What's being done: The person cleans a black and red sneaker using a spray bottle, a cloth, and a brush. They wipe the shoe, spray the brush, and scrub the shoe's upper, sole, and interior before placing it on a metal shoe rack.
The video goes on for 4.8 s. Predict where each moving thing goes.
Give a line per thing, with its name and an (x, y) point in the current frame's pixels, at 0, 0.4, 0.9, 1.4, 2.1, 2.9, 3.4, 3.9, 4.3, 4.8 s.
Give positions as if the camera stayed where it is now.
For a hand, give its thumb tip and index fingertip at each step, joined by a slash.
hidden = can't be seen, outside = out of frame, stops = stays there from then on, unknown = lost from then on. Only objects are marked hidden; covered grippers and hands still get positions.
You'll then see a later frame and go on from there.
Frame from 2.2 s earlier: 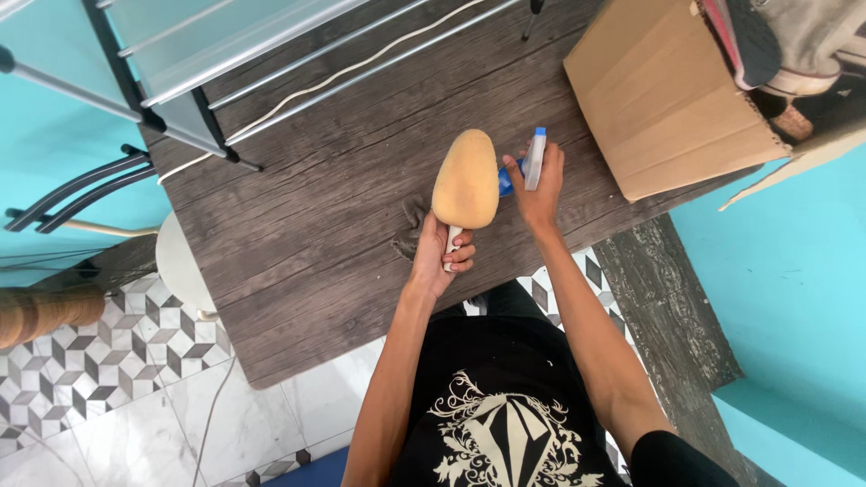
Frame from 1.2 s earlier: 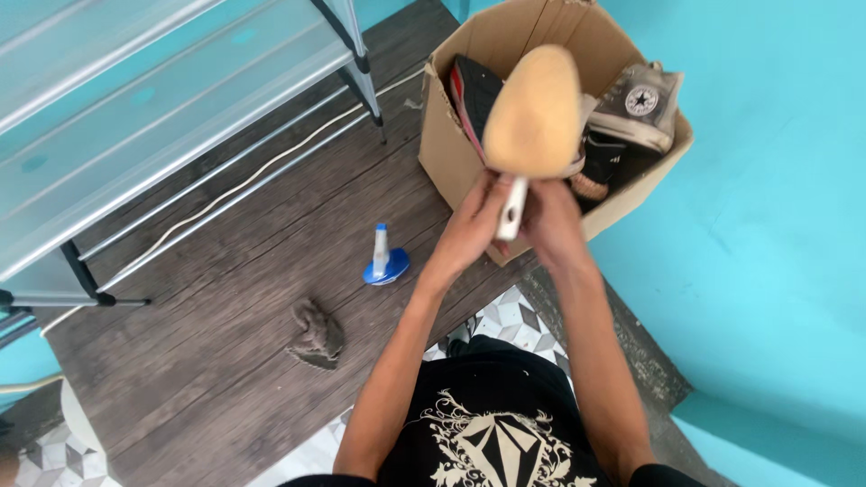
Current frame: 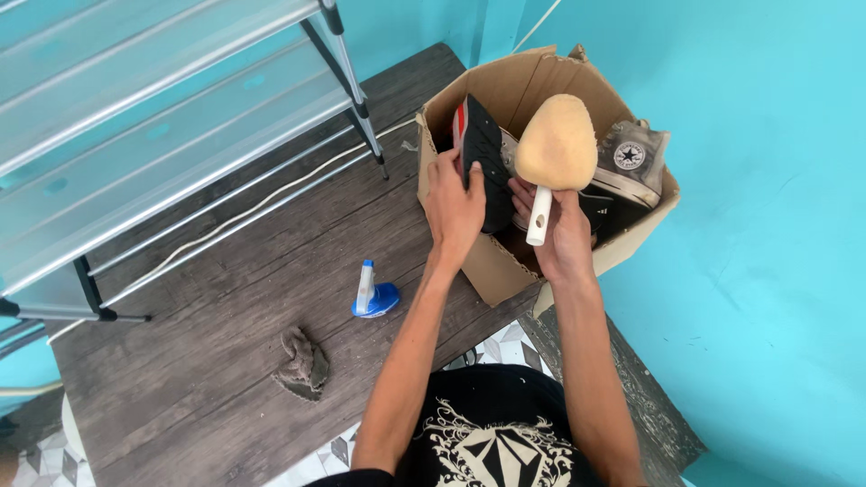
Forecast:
white-handled sponge brush: (555, 154) (558, 142) (508, 199) (389, 284) (343, 353) (351, 393) (350, 266) (366, 299) (362, 280) (368, 288)
black and red sneaker: (484, 160) (490, 151) (400, 210) (298, 316) (252, 357) (265, 344) (298, 354) (316, 330) (320, 323) (305, 301)
left hand: (476, 163)/(458, 150) (469, 196)/(455, 172) (412, 276)/(398, 240) (332, 326)/(331, 295) (304, 335)/(321, 308) (302, 318)/(313, 298) (325, 312)/(325, 296) (332, 299)/(330, 287) (336, 290)/(338, 281) (323, 271)/(335, 262)
right hand: (559, 187)/(533, 181) (562, 177)/(544, 168) (515, 238)/(482, 228) (392, 325)/(380, 311) (349, 401)/(365, 364) (358, 441)/(371, 406) (366, 307)/(373, 281) (386, 337)/(393, 312) (384, 319)/(391, 290) (394, 318)/(399, 290)

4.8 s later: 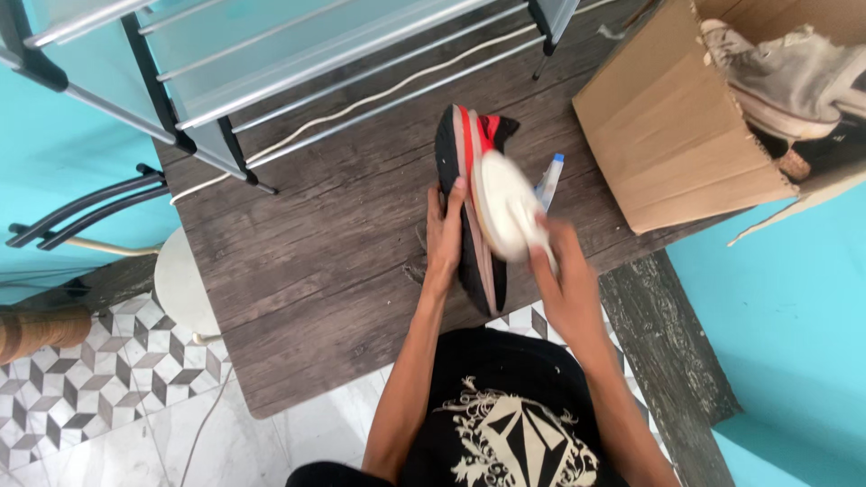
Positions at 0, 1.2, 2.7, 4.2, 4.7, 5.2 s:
white-handled sponge brush: (511, 211) (485, 181) (506, 167) (489, 154) (500, 154) (485, 201)
black and red sneaker: (470, 210) (466, 224) (478, 246) (468, 248) (466, 247) (453, 251)
left hand: (457, 184)/(449, 179) (451, 191)/(447, 194) (474, 228)/(451, 204) (450, 217)/(434, 207) (457, 221)/(437, 202) (441, 213)/(421, 203)
right hand: (539, 248)/(545, 219) (504, 220)/(511, 190) (514, 218)/(526, 192) (497, 199)/(510, 168) (503, 208)/(517, 178) (493, 250)/(503, 220)

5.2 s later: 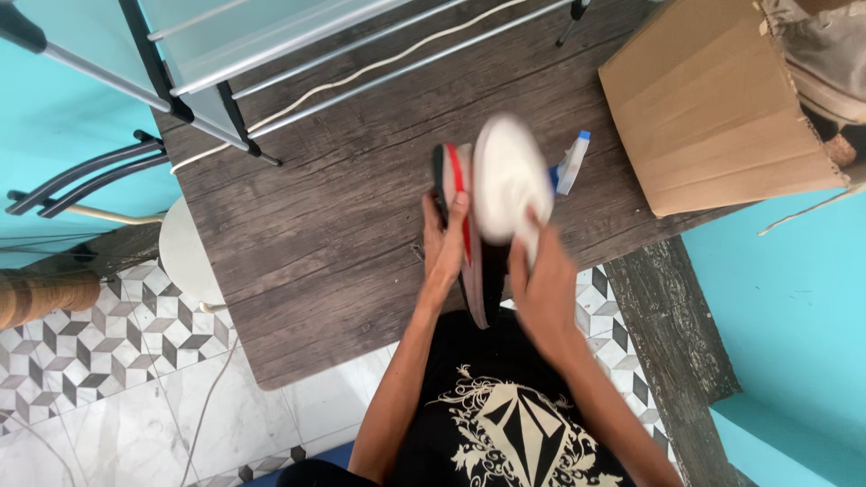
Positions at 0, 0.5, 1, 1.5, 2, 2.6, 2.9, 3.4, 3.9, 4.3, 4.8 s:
white-handled sponge brush: (511, 185) (509, 211) (503, 157) (506, 198) (495, 298) (448, 286) (443, 226) (446, 307) (457, 215) (462, 258) (482, 265)
black and red sneaker: (471, 235) (470, 234) (471, 237) (470, 234) (464, 222) (426, 185) (430, 187) (421, 200) (439, 215) (448, 215) (437, 221)
left hand: (461, 196)/(438, 184) (464, 197)/(438, 179) (452, 186)/(432, 177) (460, 189)/(438, 176) (434, 191)/(427, 191) (396, 166)/(405, 169) (410, 194)/(419, 178) (391, 188)/(399, 182) (425, 196)/(418, 186) (434, 203)/(434, 203) (424, 201)/(424, 193)
right hand: (517, 238)/(530, 206) (519, 269)/(535, 236) (512, 214)/(526, 180) (518, 248)/(529, 217) (505, 344)/(515, 315) (461, 337)/(475, 307) (456, 268)/(471, 243) (459, 353)/(468, 323) (463, 261)/(480, 232) (480, 299)/(494, 271) (497, 311)/(508, 285)

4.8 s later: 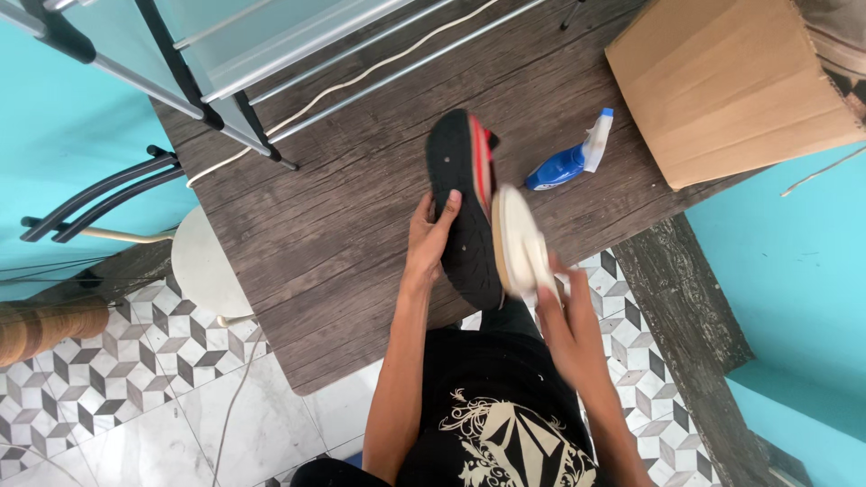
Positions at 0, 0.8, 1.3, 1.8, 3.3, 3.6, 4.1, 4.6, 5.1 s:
white-handled sponge brush: (521, 246) (514, 217) (528, 192) (507, 277) (502, 262) (508, 153) (507, 232) (489, 250) (522, 136)
black and red sneaker: (465, 210) (459, 206) (476, 205) (446, 182) (454, 192) (462, 209) (453, 196) (425, 191) (447, 200)
left hand: (456, 190)/(448, 185) (450, 199)/(440, 179) (474, 205)/(455, 186) (440, 179)/(428, 168) (448, 207)/(441, 195) (474, 218)/(471, 211) (465, 210)/(462, 205) (438, 205)/(428, 202) (460, 216)/(447, 206)
right hand: (542, 288)/(547, 264) (534, 263)/(537, 237) (538, 234)/(550, 209) (512, 319)/(519, 288) (509, 306)/(515, 277) (517, 201)/(529, 172) (518, 277)/(530, 247) (501, 296)/(510, 267) (530, 174)/(548, 149)

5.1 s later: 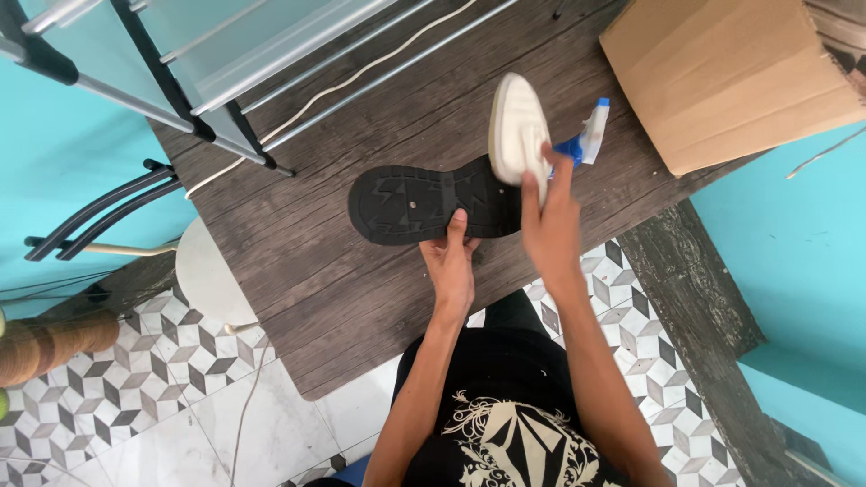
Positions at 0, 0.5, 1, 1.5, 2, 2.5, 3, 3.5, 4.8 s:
white-handled sponge brush: (520, 135) (521, 185) (506, 265) (527, 195) (554, 119) (558, 167) (546, 199) (556, 134) (511, 157)
black and red sneaker: (447, 203) (442, 206) (422, 202) (424, 204) (458, 199) (443, 186) (438, 177) (454, 156) (464, 170)
left hand: (460, 218)/(447, 209) (449, 219)/(435, 206) (420, 215)/(412, 208) (427, 216)/(417, 202) (456, 217)/(447, 204) (438, 200)/(430, 188) (432, 186)/(433, 179) (458, 168)/(446, 159) (451, 169)/(444, 157)
right hand: (529, 174)/(547, 147) (533, 221)/(546, 193) (519, 306)/(530, 276) (541, 239)/(553, 214) (572, 145)/(578, 128) (579, 207)/(582, 191) (569, 243)/(572, 220) (573, 178)/(581, 156) (527, 197)/(537, 162)

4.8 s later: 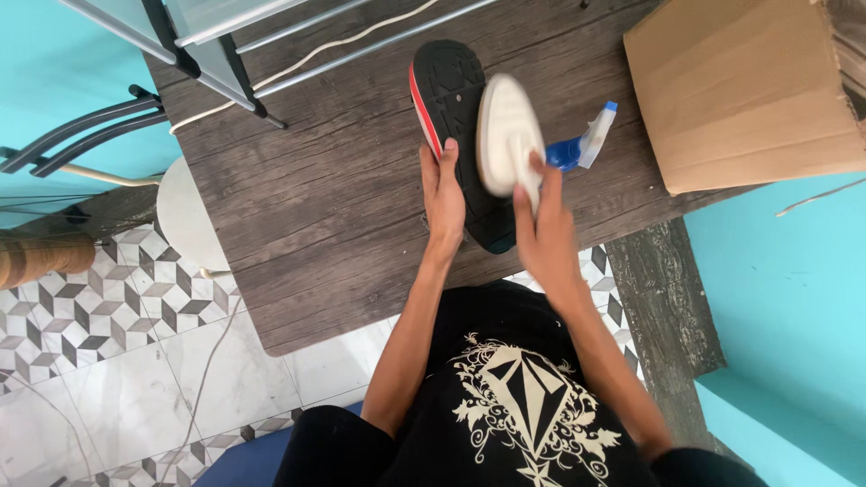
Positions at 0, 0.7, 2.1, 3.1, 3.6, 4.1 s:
white-handled sponge brush: (510, 141) (489, 141) (489, 141) (460, 190) (483, 122) (459, 109)
black and red sneaker: (463, 146) (470, 157) (473, 217) (435, 238) (450, 248) (446, 244)
left hand: (448, 143)/(445, 130) (439, 141)/(462, 139) (448, 172)/(455, 170) (401, 193)/(411, 197) (435, 226)/(451, 230) (431, 230)/(437, 214)
right hand: (520, 186)/(537, 150) (503, 198)/(514, 161) (502, 201)/(510, 166) (479, 243)/(477, 210) (492, 171)/(502, 131) (475, 153)/(484, 117)

